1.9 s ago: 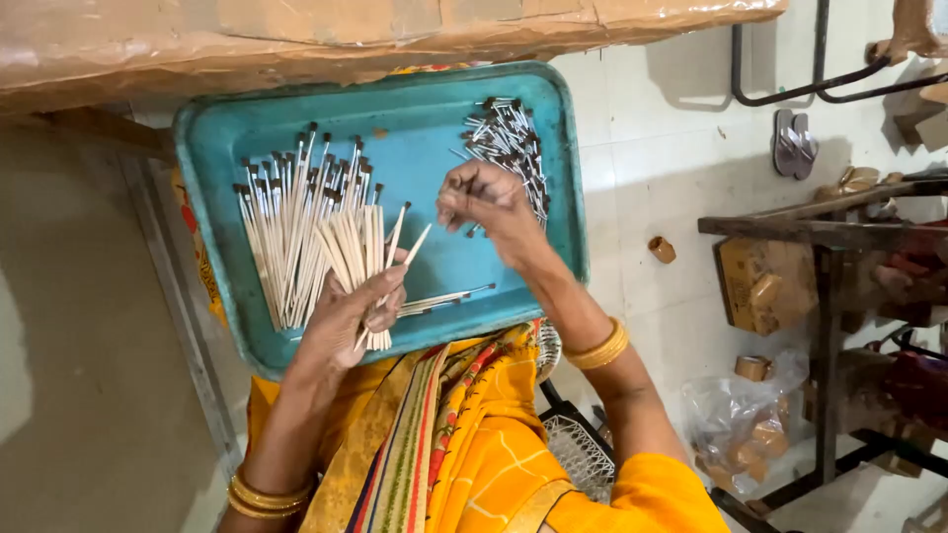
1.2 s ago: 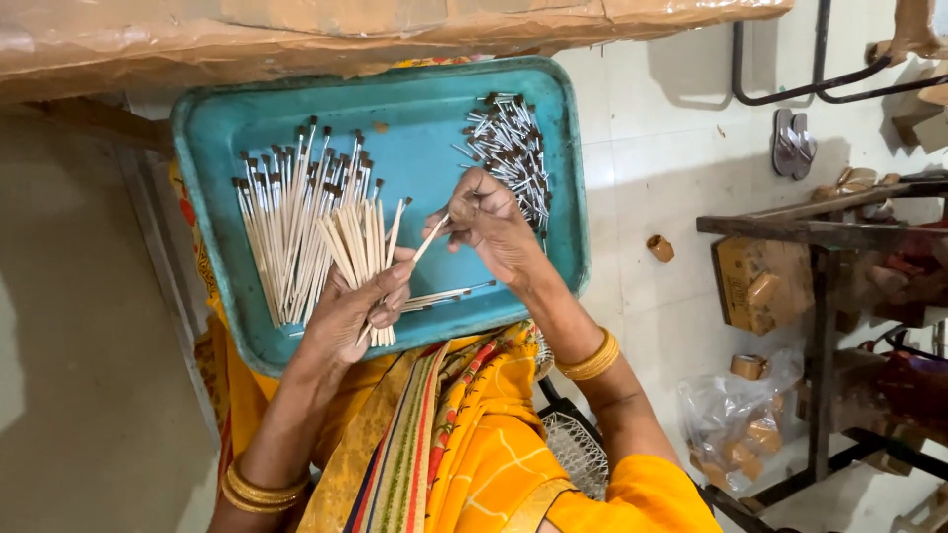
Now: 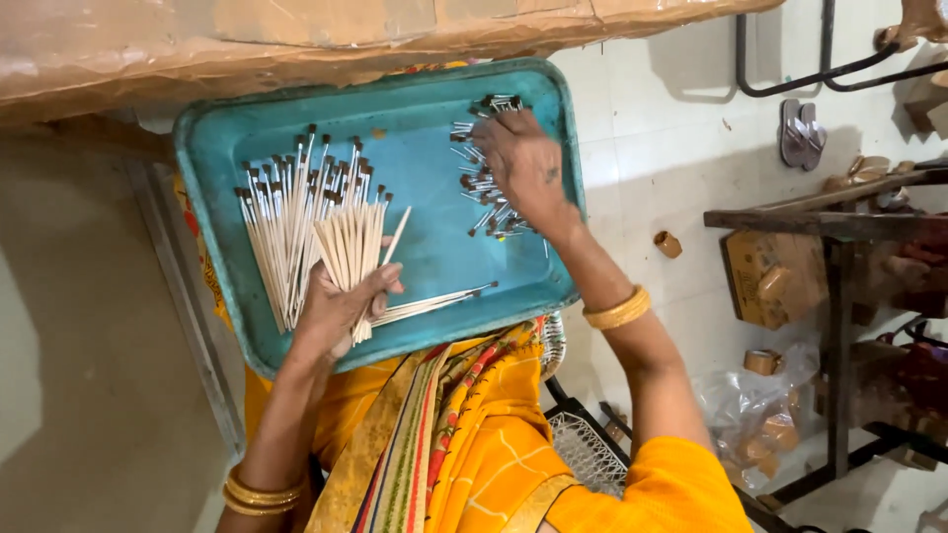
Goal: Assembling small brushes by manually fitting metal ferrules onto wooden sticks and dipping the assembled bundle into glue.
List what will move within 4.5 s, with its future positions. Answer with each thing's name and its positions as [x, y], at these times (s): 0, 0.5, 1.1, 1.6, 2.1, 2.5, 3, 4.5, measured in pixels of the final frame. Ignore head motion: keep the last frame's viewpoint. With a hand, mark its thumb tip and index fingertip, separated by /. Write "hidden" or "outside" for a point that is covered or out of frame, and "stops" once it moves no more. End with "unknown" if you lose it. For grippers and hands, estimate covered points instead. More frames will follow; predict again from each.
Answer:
bundle of wooden sticks: [353, 264] [369, 263] [367, 264] [391, 275] [342, 260] [369, 266] stops
wooden brush stick: [396, 240] [427, 240] [433, 245] [416, 237] [384, 237] hidden hidden hidden
wooden brush stick: hidden hidden hidden hidden hidden [399, 244] [413, 251] [418, 273]
left hand: [392, 268]/[390, 242] [408, 267]/[416, 248] [411, 271]/[420, 254] [379, 280]/[387, 252] [372, 259]/[378, 243] [399, 271]/[412, 250] [399, 277]/[398, 260] [395, 268]/[407, 251]
right hand: [487, 147]/[476, 137] [466, 192]/[465, 197] [473, 200]/[475, 206] [443, 197]/[443, 196] [469, 129]/[475, 124] [447, 189]/[444, 196] [454, 193]/[450, 202] [457, 186]/[454, 190]

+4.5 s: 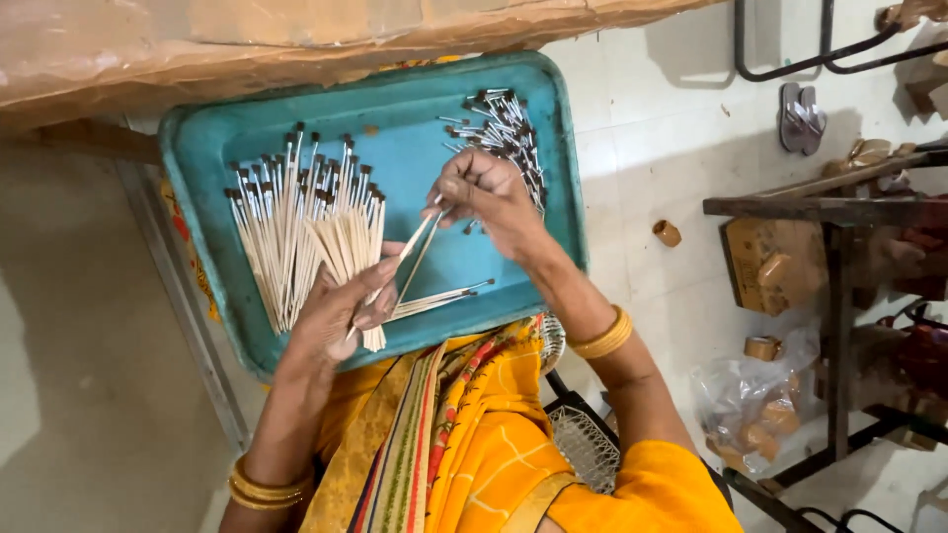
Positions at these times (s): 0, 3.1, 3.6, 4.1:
bundle of wooden sticks: [354, 266] hidden hidden [243, 410]
wooden brush stick: [410, 246] [383, 256] [382, 259] [363, 257]
right hand: [448, 182]/[445, 186] [431, 212]/[433, 215] [423, 214]/[426, 217] [419, 223]/[403, 193]

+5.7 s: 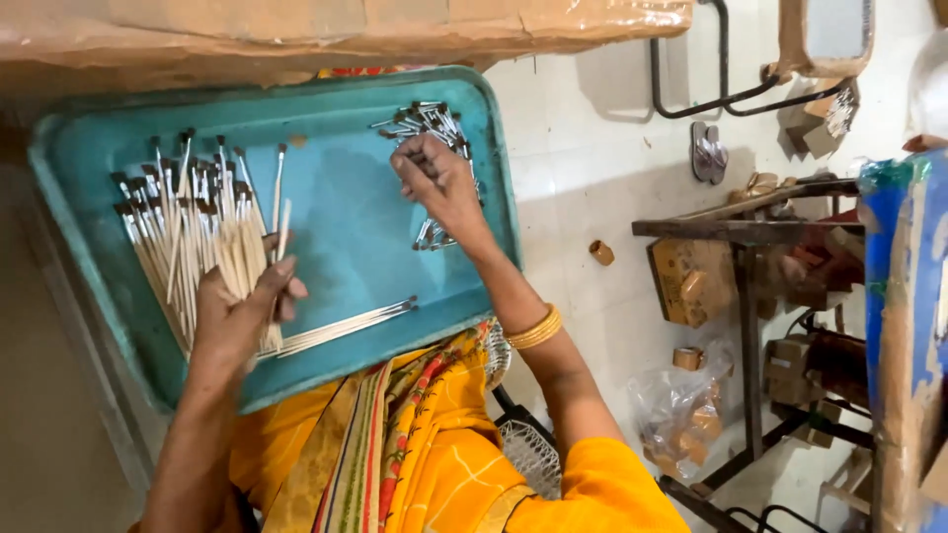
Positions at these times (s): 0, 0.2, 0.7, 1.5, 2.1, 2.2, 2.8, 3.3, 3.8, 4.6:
bundle of wooden sticks: [246, 269] [244, 283] [277, 289] [284, 276] [299, 287] [302, 288] [346, 285] [296, 281] [293, 283] [286, 303]
wooden brush stick: [283, 237] [297, 251] [345, 262] [348, 288] hidden hidden hidden hidden hidden hidden
wooden brush stick: hidden hidden hidden hidden [362, 259] [365, 263] [349, 239] hidden hidden hidden
wooden brush stick: hidden hidden hidden hidden hidden hidden hidden [347, 252] [357, 259] [304, 258]
left hand: [286, 265]/[288, 246] [290, 276]/[287, 250] [321, 284]/[341, 270] [298, 292]/[301, 269] [337, 285]/[342, 271] [339, 288]/[348, 275] [328, 304]/[339, 272] [335, 282]/[334, 252] [332, 289]/[347, 273] [307, 301]/[306, 284]
right hand: [397, 164]/[398, 163] [389, 174]/[391, 170] [385, 202]/[385, 212] [392, 137]/[388, 122] [393, 208]/[393, 214] [392, 217]/[395, 220] [415, 160]/[421, 126] [412, 185]/[410, 176] [399, 211]/[390, 212] [506, 137]/[521, 114]

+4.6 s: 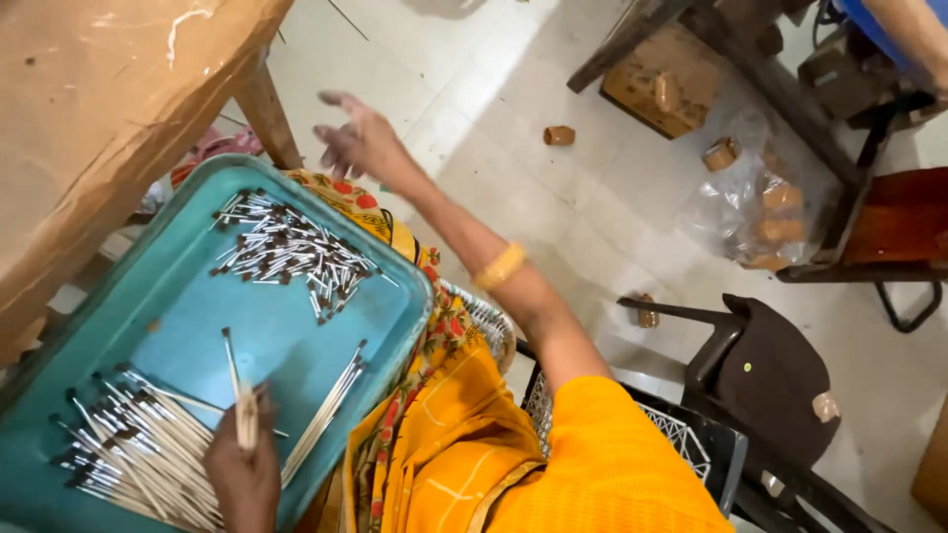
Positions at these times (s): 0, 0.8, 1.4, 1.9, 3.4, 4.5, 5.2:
bundle of wooden sticks: [247, 419] [182, 435] [194, 420] [211, 438] [203, 430] [190, 454] [201, 428]
wooden brush stick: hidden hidden hidden hidden [183, 403] [175, 430] [175, 430]
left hand: [263, 404]/[255, 390] [210, 423]/[199, 411] [229, 434]/[220, 416] [230, 429]/[236, 414] [227, 414]/[247, 382] [213, 443]/[223, 423] [241, 411]/[233, 394]
right hand: [320, 132]/[321, 95] [353, 126]/[365, 90] [269, 217]/[260, 219] [224, 243]/[219, 236] [227, 308]/[233, 311] [244, 242]/[220, 234] [221, 342]/[229, 343]

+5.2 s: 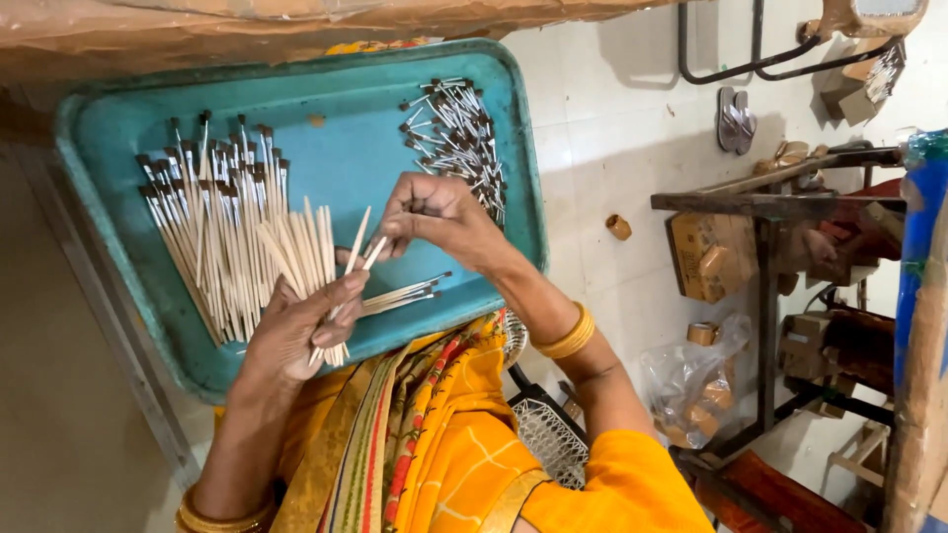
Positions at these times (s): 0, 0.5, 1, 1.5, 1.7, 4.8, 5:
bundle of wooden sticks: [311, 271] [272, 277] [306, 251] [319, 251] [315, 253] hidden hidden
wooden brush stick: [369, 261] [336, 272] hidden hidden hidden hidden hidden
left hand: [357, 282]/[351, 262] [287, 281]/[276, 243] [346, 254]/[361, 232] [361, 251]/[380, 232] [368, 259]/[373, 239] unknown
right hand: [395, 215]/[394, 220] [418, 132]/[411, 102] [408, 163]/[402, 157] [421, 170]/[418, 178] [410, 184]/[410, 191] [370, 180]/[373, 163] [385, 180]/[380, 171]

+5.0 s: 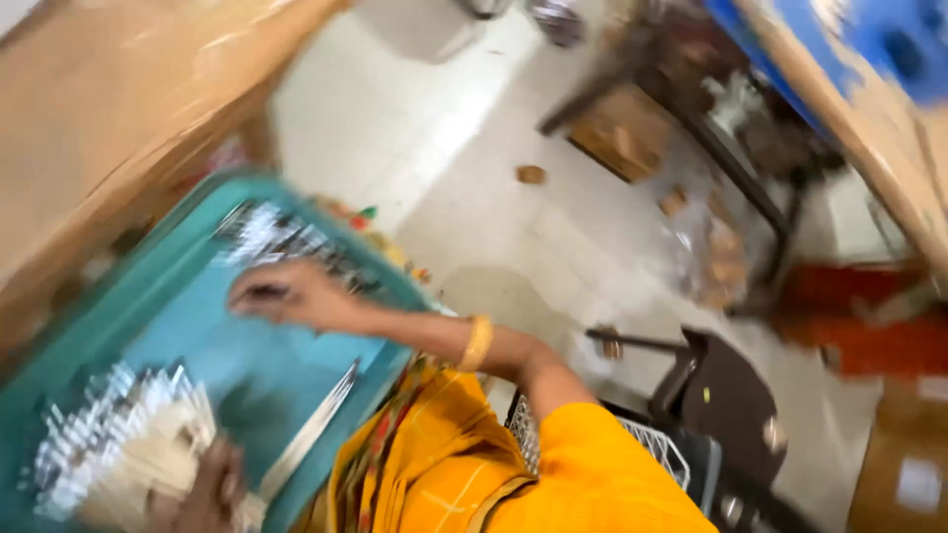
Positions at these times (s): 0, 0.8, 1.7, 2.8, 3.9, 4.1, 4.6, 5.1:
bundle of wooden sticks: hidden [182, 426] [185, 428] [250, 415] [191, 420] [246, 406] [181, 433] [186, 423]
wooden brush stick: hidden [221, 372] [191, 374] [191, 374] [191, 374] [191, 374] [191, 374] hidden
wooden brush stick: hidden hidden hidden hidden [152, 395] [177, 393] [142, 382] [142, 382]
right hand: [240, 309]/[233, 303] [228, 320]/[235, 324] [214, 283]/[218, 281] [234, 331]/[243, 335] [223, 312]/[231, 311] [235, 323]/[244, 326] [220, 276]/[218, 263] [223, 318]/[232, 321]

